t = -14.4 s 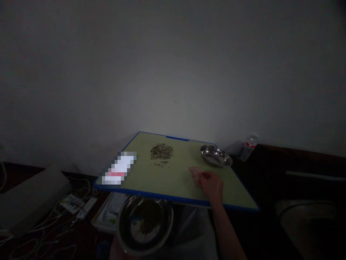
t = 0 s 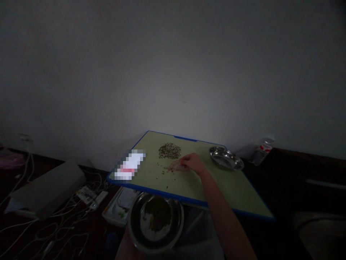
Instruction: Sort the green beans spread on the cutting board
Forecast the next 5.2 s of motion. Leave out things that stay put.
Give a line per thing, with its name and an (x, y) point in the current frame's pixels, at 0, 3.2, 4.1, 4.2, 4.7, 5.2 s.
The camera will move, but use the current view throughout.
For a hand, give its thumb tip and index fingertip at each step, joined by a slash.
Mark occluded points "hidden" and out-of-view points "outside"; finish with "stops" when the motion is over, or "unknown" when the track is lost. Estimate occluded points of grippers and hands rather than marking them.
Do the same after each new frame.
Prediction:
clear pink plastic scraper: (176, 166) (170, 169) (172, 171) (170, 171) (164, 171) (164, 177)
small batch of loose green beans: (167, 170) (165, 172) (165, 174) (164, 175) (163, 177) (163, 182)
left hand: (138, 215)/(151, 216) (135, 213)/(148, 204) (136, 209)/(148, 199) (135, 208)/(148, 199) (136, 209)/(151, 204) (137, 212)/(148, 209)
right hand: (181, 162)/(178, 164) (173, 165)/(171, 167) (175, 166)/(173, 168) (173, 166)/(171, 168) (166, 167)/(164, 168) (167, 171)/(164, 173)

